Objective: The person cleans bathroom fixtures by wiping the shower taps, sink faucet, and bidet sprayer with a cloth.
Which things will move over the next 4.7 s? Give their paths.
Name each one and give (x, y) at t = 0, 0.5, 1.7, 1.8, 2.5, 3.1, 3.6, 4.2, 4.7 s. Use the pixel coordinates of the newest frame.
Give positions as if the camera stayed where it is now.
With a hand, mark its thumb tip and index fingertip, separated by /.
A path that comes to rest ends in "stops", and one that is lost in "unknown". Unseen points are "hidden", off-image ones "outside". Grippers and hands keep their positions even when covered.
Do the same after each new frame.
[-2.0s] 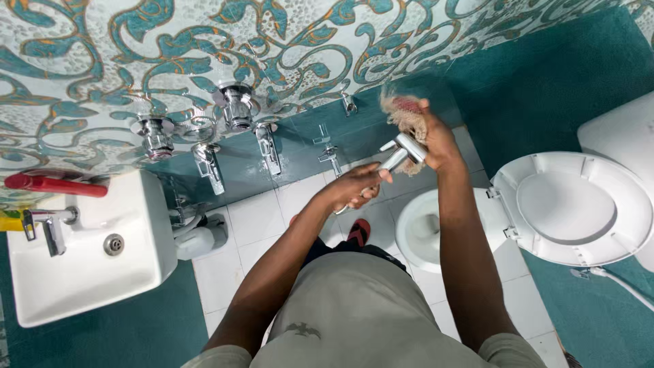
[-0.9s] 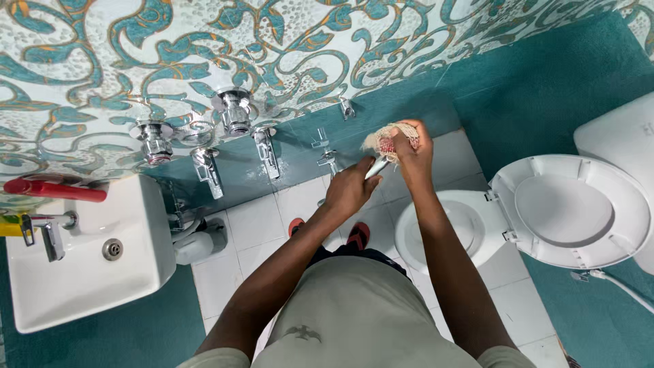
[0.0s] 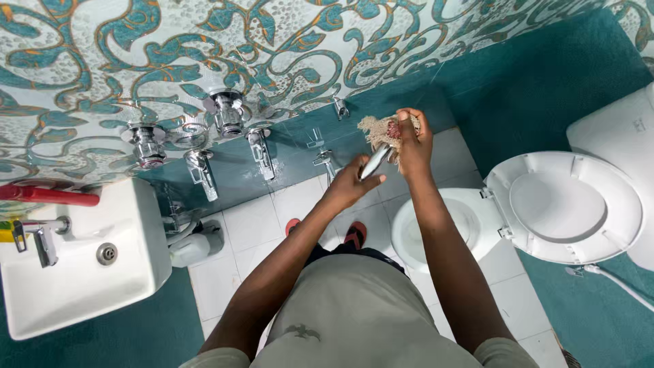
beige and red cloth: (386, 131) (374, 151) (380, 152) (381, 150) (393, 127) (394, 158) (403, 131) (392, 133) (378, 138)
chrome bidet sprayer: (376, 160) (359, 166) (367, 167) (369, 168) (374, 162) (375, 162) (376, 150) (388, 172) (368, 173)
left hand: (385, 177)/(374, 165) (367, 173)/(357, 150) (365, 182)/(359, 164) (370, 184)/(364, 165) (360, 158)/(369, 185) (367, 164)/(366, 192) (366, 152)/(374, 182) (374, 173)/(369, 200) (364, 163)/(365, 194)
right hand: (401, 114)/(398, 113) (371, 143)/(377, 122) (377, 132)/(374, 136) (380, 131)/(376, 135) (407, 124)/(405, 118) (386, 120)/(377, 133) (428, 125)/(401, 111) (405, 115)/(393, 121) (385, 122)/(379, 127)

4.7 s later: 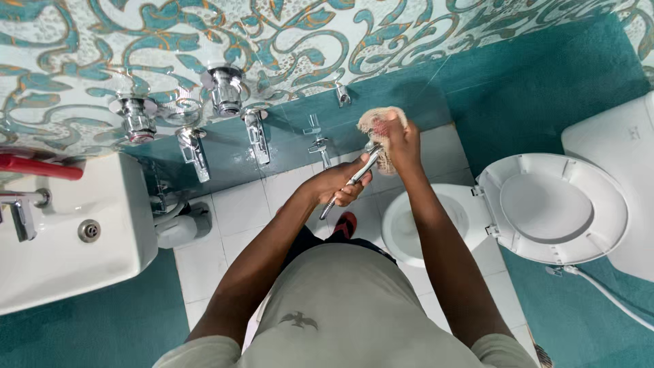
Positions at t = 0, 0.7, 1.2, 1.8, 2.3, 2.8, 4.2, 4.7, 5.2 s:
beige and red cloth: (379, 128) (370, 128) (373, 108) (350, 96) (364, 144) (369, 151) (280, 177) (277, 147) (281, 141)
chrome bidet sprayer: (368, 163) (359, 154) (339, 123) (329, 115) (357, 92) (345, 82) (369, 84) stops
left hand: (364, 152)/(363, 184) (353, 148)/(354, 181) (334, 135)/(335, 157) (326, 132)/(328, 151) (354, 115)/(352, 104) (344, 99)/(342, 84) (283, 195)/(278, 179) (259, 134)/(266, 136) (277, 129)/(261, 116)
right hand: (389, 113)/(381, 117) (381, 112)/(373, 124) (380, 91)/(375, 91) (346, 85)/(355, 80) (368, 131)/(366, 133) (371, 144)/(369, 151) (283, 193)/(282, 162) (289, 137)/(297, 126) (280, 117)/(286, 117)

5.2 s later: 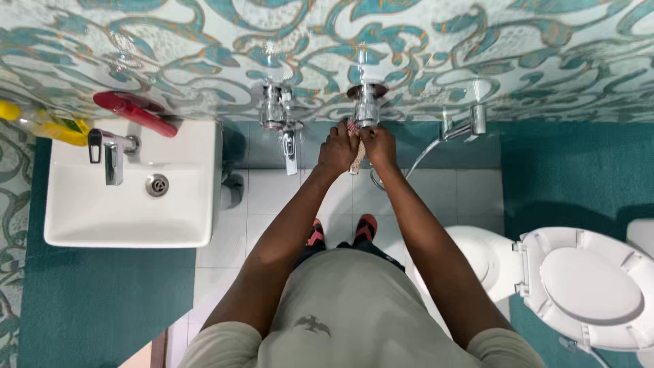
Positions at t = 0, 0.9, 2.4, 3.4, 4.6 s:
beige and red cloth: (356, 145) (353, 175) (352, 160) (359, 138) (359, 163)
left hand: (356, 133)/(344, 115) (351, 174)/(343, 160) (352, 148)/(344, 143) (354, 131)/(341, 123) (353, 152)/(340, 148)
right hand: (363, 123)/(367, 123) (361, 166)/(360, 160) (358, 143)/(353, 141) (360, 128)/(372, 118) (363, 152)/(367, 145)

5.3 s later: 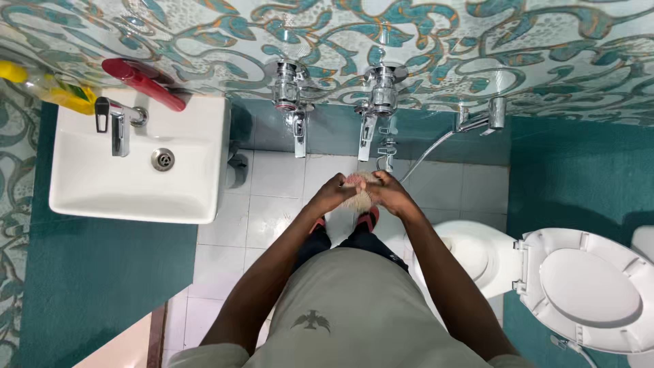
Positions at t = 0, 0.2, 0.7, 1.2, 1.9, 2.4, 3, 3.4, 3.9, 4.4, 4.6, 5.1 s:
beige and red cloth: (358, 191) (344, 191) (301, 134) (300, 119) (290, 132) (293, 124) (289, 114) (286, 113) (299, 142) (307, 142) (307, 147) (305, 165)
left hand: (355, 187)/(343, 183) (343, 191)/(341, 175) (291, 130)/(285, 116) (292, 101)/(285, 92) (289, 130)/(284, 121) (285, 113)/(281, 104) (283, 113)/(280, 99) (283, 114)/(279, 100) (297, 151)/(285, 132) (302, 136)/(296, 133) (302, 139)/(295, 127) (300, 153)/(292, 156)
right hand: (365, 178)/(373, 171) (343, 194)/(342, 175) (310, 130)/(315, 119) (303, 101)/(306, 97) (297, 133)/(294, 117) (296, 116)/(297, 103) (293, 117)/(294, 102) (289, 119)/(292, 99) (308, 150)/(315, 132) (311, 127)/(309, 121) (310, 128)/(309, 123) (304, 152)/(303, 147)

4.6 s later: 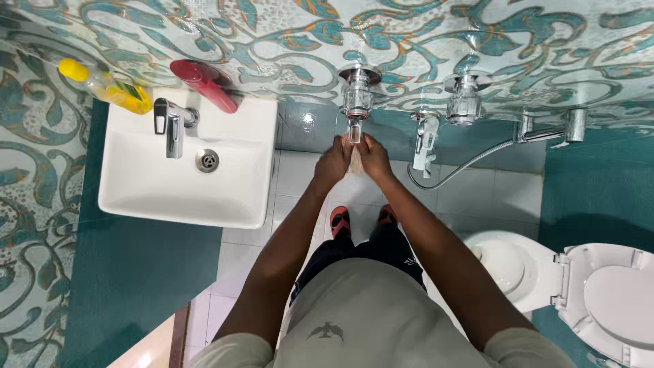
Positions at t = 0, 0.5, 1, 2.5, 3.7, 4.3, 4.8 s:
beige and red cloth: (355, 157) (354, 177) (360, 127) (363, 172) (377, 150) (363, 99) (357, 80)
left hand: (350, 149)/(342, 137) (351, 165)/(340, 167) (353, 108)/(341, 106) (351, 184)/(350, 171) (357, 161)/(344, 147) (374, 124)/(339, 68) (356, 103)/(343, 99)
right hand: (359, 139)/(357, 132) (356, 164)/(353, 159) (368, 106)/(369, 114) (379, 177)/(378, 161) (395, 135)/(400, 121) (373, 85)/(395, 65) (360, 91)/(367, 84)

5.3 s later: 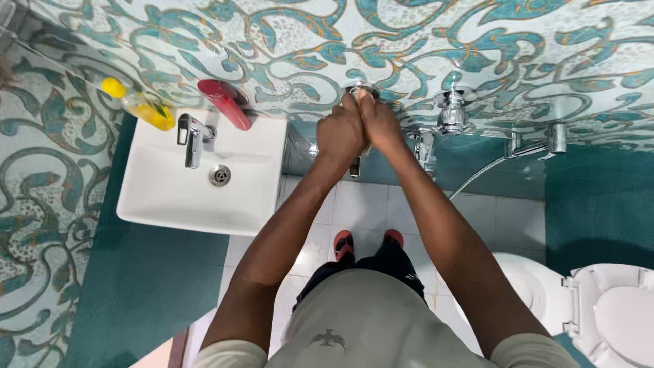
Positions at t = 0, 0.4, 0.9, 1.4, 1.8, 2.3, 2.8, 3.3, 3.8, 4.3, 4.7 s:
beige and red cloth: (359, 97) (357, 145) (356, 92) (354, 106) (355, 106) (366, 150) (354, 128) (358, 132) (362, 155) (349, 112) (358, 125)
left hand: (364, 117)/(347, 102) (356, 174)/(339, 140) (361, 106)/(340, 89) (355, 121)/(337, 110) (352, 134)/(339, 115) (350, 146)/(346, 124) (350, 115)/(339, 112) (347, 117)/(336, 121) (349, 134)/(342, 139) (356, 138)/(331, 97) (370, 122)/(338, 99)
right hand: (361, 91)/(358, 111) (357, 154)/(361, 154) (356, 83)/(358, 97) (354, 99)/(356, 114) (358, 119)/(370, 105) (373, 142)/(366, 136) (362, 120)/(367, 106) (366, 115)/(366, 104) (370, 136)/(370, 123) (350, 110)/(359, 103) (347, 91)/(346, 106)

